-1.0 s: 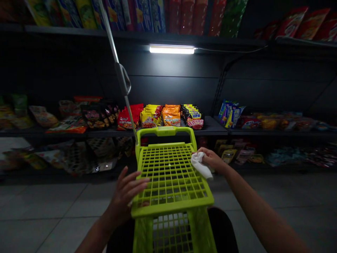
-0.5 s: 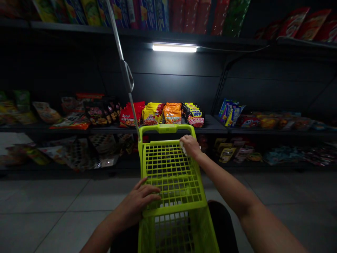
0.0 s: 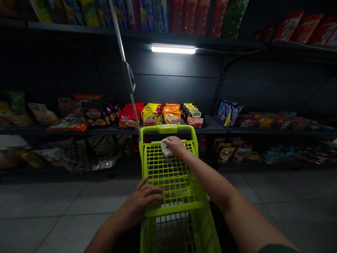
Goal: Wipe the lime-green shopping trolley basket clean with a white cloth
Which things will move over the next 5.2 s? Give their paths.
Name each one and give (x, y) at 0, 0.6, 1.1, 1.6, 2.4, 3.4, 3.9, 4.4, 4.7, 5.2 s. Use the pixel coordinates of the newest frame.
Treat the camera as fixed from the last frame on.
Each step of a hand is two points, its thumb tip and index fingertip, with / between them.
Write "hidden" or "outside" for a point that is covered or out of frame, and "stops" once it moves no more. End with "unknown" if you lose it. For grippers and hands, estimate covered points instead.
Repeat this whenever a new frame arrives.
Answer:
lime-green shopping trolley: (173, 190) (175, 193) (172, 190) (169, 191) (165, 182) (139, 186) (142, 186) (167, 201) (177, 195) (176, 191)
white cloth: (166, 148) (181, 167) (183, 174) (185, 181) (190, 194) (187, 192) (186, 223) (192, 179) (196, 156) (192, 197)
left hand: (150, 207)/(164, 199) (170, 201)/(164, 203) (169, 195)/(160, 200) (166, 199)/(158, 204) (164, 190)/(160, 193) (185, 191)/(180, 187) (188, 207)/(185, 195) outside/(214, 245) outside/(215, 252) (178, 200)/(181, 194)
right hand: (166, 147)/(162, 143) (179, 177)/(178, 174) unknown

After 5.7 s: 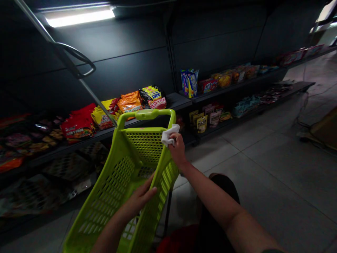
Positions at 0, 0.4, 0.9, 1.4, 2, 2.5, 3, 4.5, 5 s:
lime-green shopping trolley: (134, 183) (132, 184) (133, 176) (132, 177) (128, 182) (131, 174) (130, 171) (128, 173) (126, 175)
white cloth: (170, 135) (160, 183) (158, 152) (147, 232) (165, 159) (169, 159) (160, 145) hidden (156, 159)
left hand: (155, 188)/(157, 174) (154, 172)/(158, 167) (156, 168)/(159, 165) (154, 169)/(157, 162) (151, 168)/(153, 162) (150, 166)/(153, 162) (149, 165)/(152, 162) (147, 164)/(150, 160) (147, 163)/(150, 160)
right hand: (169, 141)/(169, 138) (157, 202)/(156, 192) (160, 155)/(158, 148) (155, 245)/(152, 247) (157, 163)/(156, 153) (168, 154)/(166, 150) (159, 146)/(161, 140) unknown

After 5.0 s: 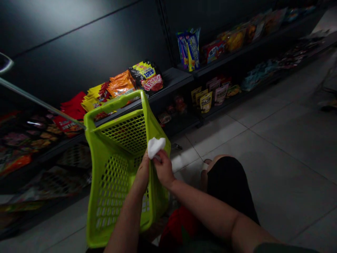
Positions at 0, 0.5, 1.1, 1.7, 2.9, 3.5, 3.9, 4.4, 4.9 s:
lime-green shopping trolley: (125, 167) (124, 166) (121, 165) (118, 161) (120, 161) (118, 161) (121, 162) (120, 167) (120, 167)
white cloth: (156, 147) (158, 198) (152, 200) (161, 187) (155, 182) (151, 155) (161, 162) (148, 154) (151, 145)
right hand: (154, 157)/(152, 151) (155, 217)/(151, 204) (152, 221)/(150, 210) (159, 205)/(156, 197) (149, 196)/(151, 190) (149, 170)/(144, 160) (160, 170)/(160, 164) (151, 148)/(146, 145) (151, 150)/(150, 144)

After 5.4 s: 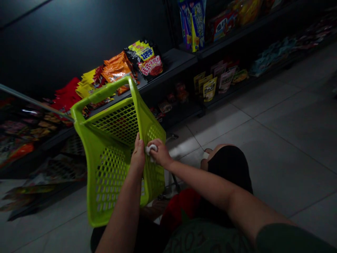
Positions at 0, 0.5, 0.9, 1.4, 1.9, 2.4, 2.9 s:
white cloth: (151, 149) (152, 149) (156, 153) (157, 157) (159, 158) (162, 159) (159, 162)
right hand: (151, 150)/(148, 148) (153, 160)/(148, 154) (156, 158)/(155, 148) (158, 166)/(155, 157) unknown

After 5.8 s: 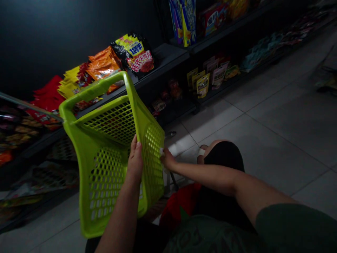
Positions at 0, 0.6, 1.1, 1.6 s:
white cloth: hidden (159, 133) (164, 145) (168, 176)

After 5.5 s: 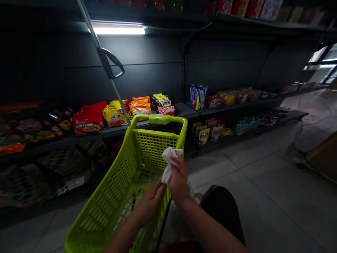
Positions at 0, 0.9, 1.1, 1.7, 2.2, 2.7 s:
lime-green shopping trolley: (140, 193) (132, 188) (129, 192) (131, 177) (132, 174) (128, 174)
white cloth: (171, 162) (162, 171) (175, 157) (149, 172) (156, 148) hidden
left hand: (165, 186)/(167, 176) (150, 204)/(157, 189) (135, 209)/(146, 194) (140, 168)/(143, 176) (140, 171)/(143, 182) (135, 174)/(139, 183)
right hand: (168, 165)/(163, 159) (162, 176)/(160, 176) (179, 156)/(174, 155) (155, 183)/(149, 181) (161, 148)/(154, 148) unknown

